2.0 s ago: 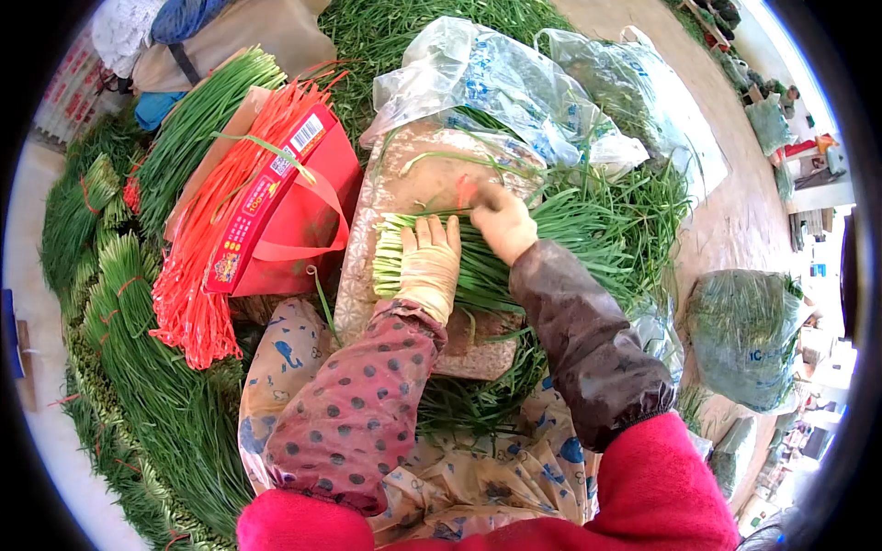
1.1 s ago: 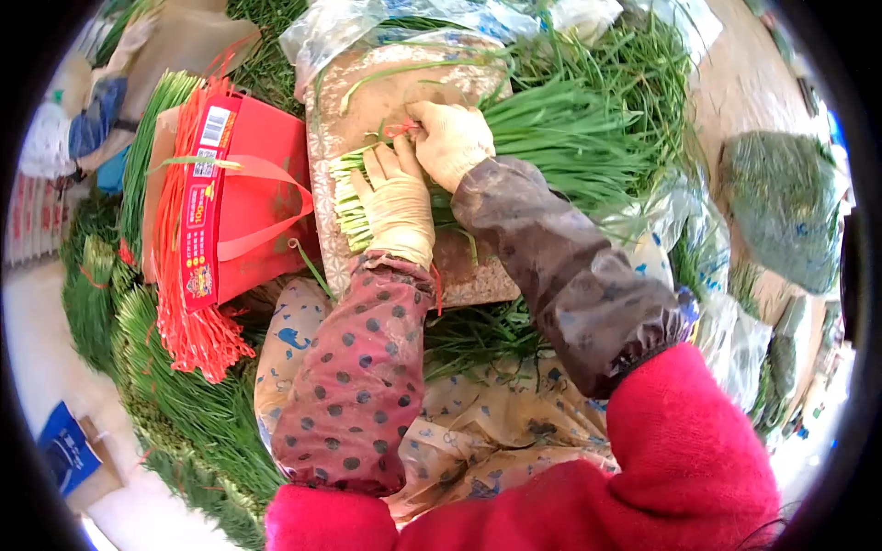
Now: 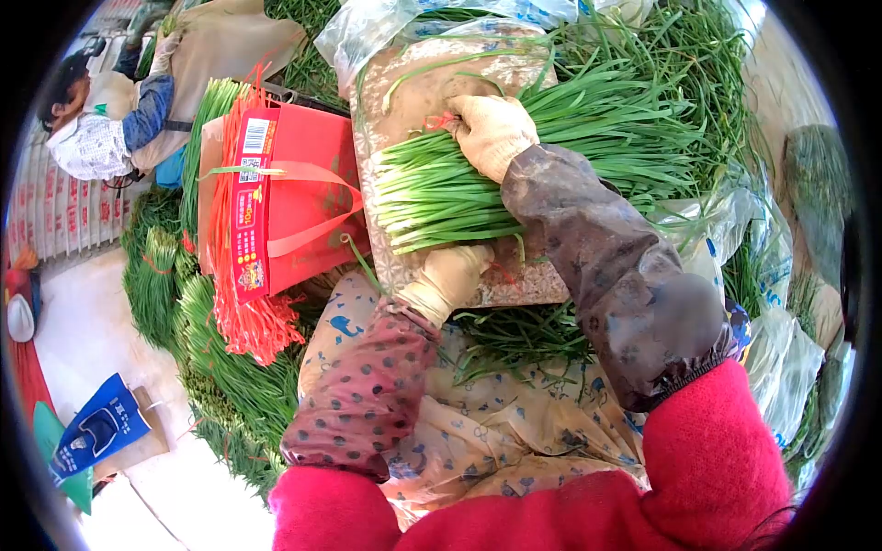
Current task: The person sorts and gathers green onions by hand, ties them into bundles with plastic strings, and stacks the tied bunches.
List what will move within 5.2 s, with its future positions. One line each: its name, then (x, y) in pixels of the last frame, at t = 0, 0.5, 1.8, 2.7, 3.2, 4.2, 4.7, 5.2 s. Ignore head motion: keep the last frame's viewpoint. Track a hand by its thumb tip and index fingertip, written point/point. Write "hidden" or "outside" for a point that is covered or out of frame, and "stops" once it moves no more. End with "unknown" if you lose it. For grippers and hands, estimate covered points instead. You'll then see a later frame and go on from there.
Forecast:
thick bundle of green onions: (510, 163) (518, 146) (532, 149) (547, 149) (560, 147) (500, 183) (494, 214) (545, 122)
red plastic string: (444, 124) (464, 170) (450, 147) (456, 187) (453, 189) (448, 193) (418, 227) hidden
left hand: (482, 263)/(488, 254) (465, 191)/(474, 192) (451, 160)/(458, 157) (389, 221)/(383, 199) (441, 194)/(424, 144) (443, 214)/(436, 202) (437, 251)/(434, 245) (441, 266)/(440, 249)
right hand: (451, 122)/(454, 110) (454, 125)/(457, 112) (460, 148)/(448, 135) (450, 149)/(451, 145) (426, 177)/(417, 172) (549, 211)/(482, 126) (621, 172)/(604, 139) (262, 345)/(226, 236)

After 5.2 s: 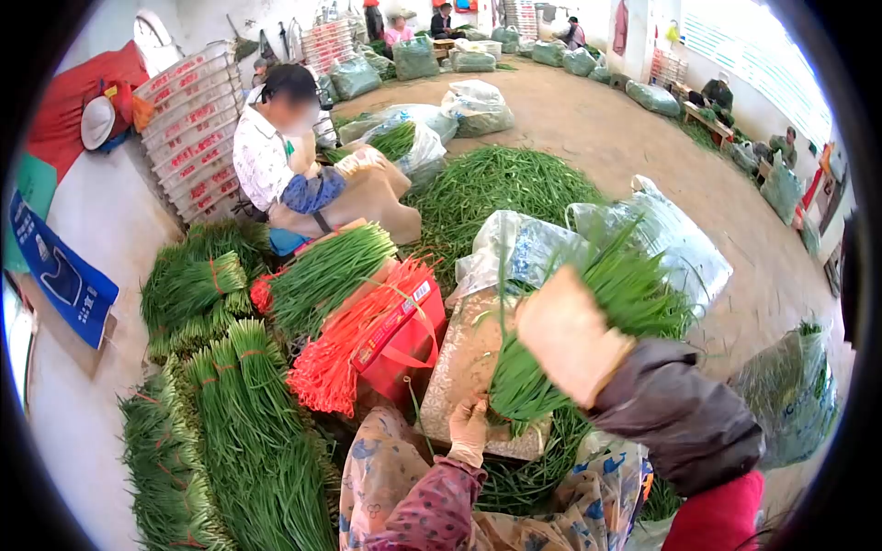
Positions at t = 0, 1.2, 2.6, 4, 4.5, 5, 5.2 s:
thick bundle of green onions: (565, 337) (517, 371) (541, 365) (533, 374) (547, 384) (551, 420) (532, 423)
red plastic string: hidden (495, 374) (470, 381) (494, 408) (514, 422) (534, 456) (520, 479)
left hand: (483, 404)/(485, 396) (496, 424)/(476, 367) (479, 423)/(471, 379) (458, 433)/(463, 368) (494, 488)/(500, 435) (527, 464)/(526, 456) (523, 430)/(528, 422)
right hand: (554, 327)/(551, 318) (501, 368)/(496, 373) (481, 368)/(479, 369) (546, 488)/(539, 473) (513, 426)/(514, 419) (550, 463)/(532, 454) (524, 489)/(524, 462)

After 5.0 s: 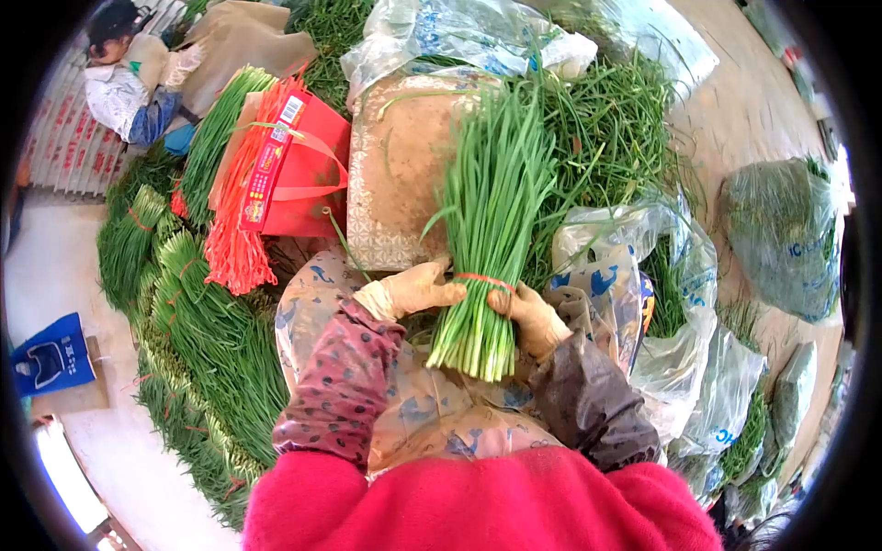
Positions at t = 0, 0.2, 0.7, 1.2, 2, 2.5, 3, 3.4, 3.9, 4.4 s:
thick bundle of green onions: (492, 227) (462, 238) (401, 248) (235, 345) (181, 502) (282, 478) (288, 487) stops
red plastic string: (482, 280) (468, 316) (476, 336) (395, 391) (207, 502) (297, 462) (310, 469) (309, 473) stops
left hand: (469, 296)/(475, 278) (441, 254)/(462, 233) (402, 322)/(398, 249) (261, 417)/(247, 355) (169, 525)/(154, 497) (282, 492)/(281, 470) (294, 496)/(292, 480) (316, 528)/(317, 530) (321, 492)/(280, 465) (326, 495)/(288, 469)
right hand: (497, 295)/(481, 275) (470, 335)/(473, 288) (452, 290)/(452, 225) (283, 376)/(269, 317) (163, 416)/(143, 361) (280, 410)/(276, 379) (297, 396)/(300, 378) (298, 390)/(304, 373) (326, 386)/(324, 366) (358, 361)/(354, 345)

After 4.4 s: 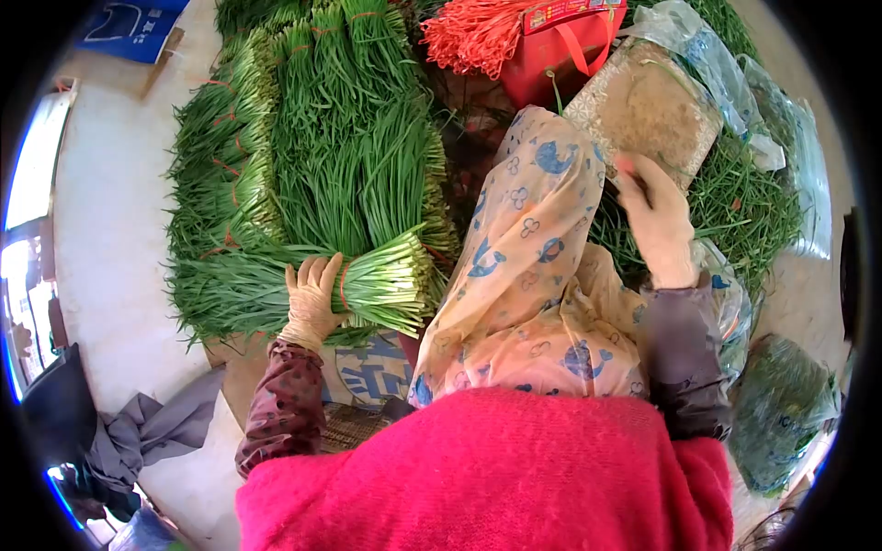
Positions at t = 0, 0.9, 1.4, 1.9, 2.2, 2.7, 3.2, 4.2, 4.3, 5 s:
thick bundle of green onions: (306, 285) (317, 287) (363, 258) stops
loose bunch of green onions: hidden hidden hidden hidden hidden (729, 353) (729, 353) (708, 338) (709, 338) (717, 339)
left hand: (345, 316)/(337, 256) (346, 307)/(344, 257) (355, 301)/(346, 237) (551, 131)/(582, 91) (735, 243)/(749, 250) (678, 276)/(691, 297) (682, 270)/(678, 265) (682, 264)/(679, 267) (682, 265)/(680, 268) (673, 264)/(671, 266)
right hand: (620, 181)/(616, 169) (444, 181)/(449, 183) (659, 202)/(661, 196) (723, 331)/(738, 306) (707, 364)/(711, 359) (690, 314)/(692, 306) (681, 291)/(685, 287) (658, 284)/(669, 272) (659, 286)/(667, 277) (660, 307)/(669, 286)

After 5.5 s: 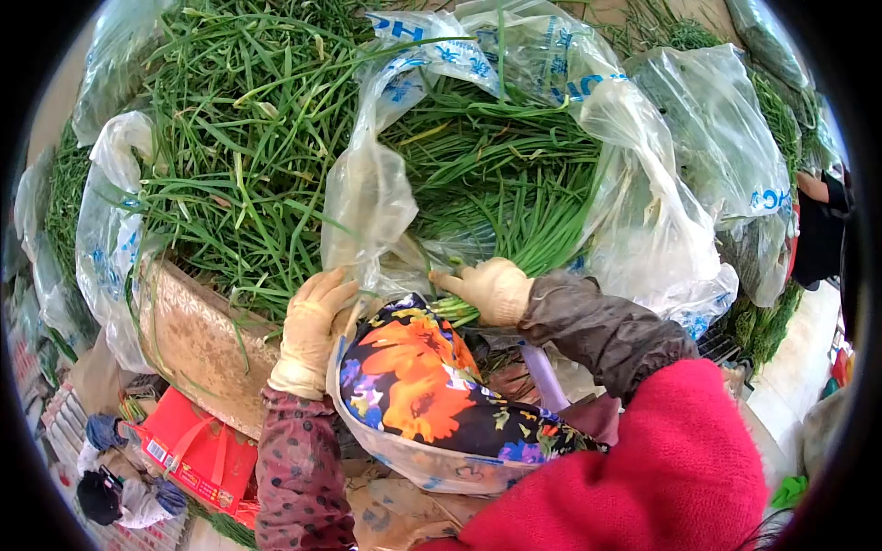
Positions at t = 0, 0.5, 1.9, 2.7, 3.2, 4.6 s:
loose bunch of green onions: (513, 264) (566, 281) outside outside hidden outside
left hand: (351, 316)/(356, 286) (306, 430)/(300, 409) outside/(233, 523) (224, 509)/(200, 477) (293, 542)/(252, 529) outside
right hand: (481, 312)/(434, 275) (574, 291)/(535, 234) (366, 492)/(331, 456) (256, 525)/(201, 496) outside/(186, 545) (265, 501)/(245, 485)

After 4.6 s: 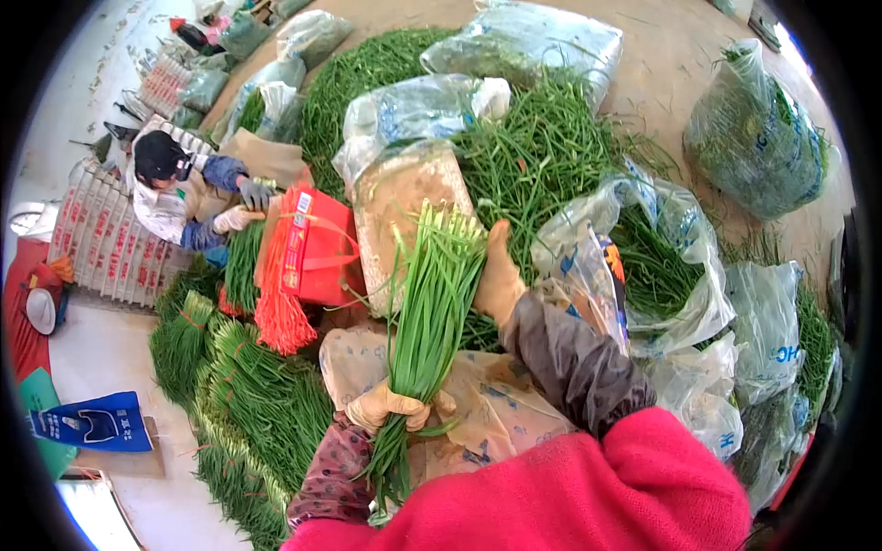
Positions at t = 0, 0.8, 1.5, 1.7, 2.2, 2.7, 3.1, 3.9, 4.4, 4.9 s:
loose bunch of green onions: (427, 324) (400, 339) (406, 363) (411, 367) (409, 365) (422, 365) (406, 355) (381, 345) (402, 347) (385, 354)
left hand: (416, 406)/(442, 392) (409, 413)/(421, 381) (403, 439)/(418, 403) (405, 442)/(417, 404) (411, 439)/(417, 403) (411, 441)/(412, 396) (396, 434)/(402, 396) (403, 407)/(392, 363) (403, 431)/(408, 390) (389, 433)/(393, 400)
right hand: (493, 223)/(447, 231) (420, 305)/(437, 292) (450, 304)/(459, 290) (473, 269)/(474, 265) (436, 324)/(432, 295) (456, 309)/(462, 304) (514, 207)/(521, 194) (381, 337)/(360, 313) (422, 193)/(419, 193) (422, 306)/(433, 289)

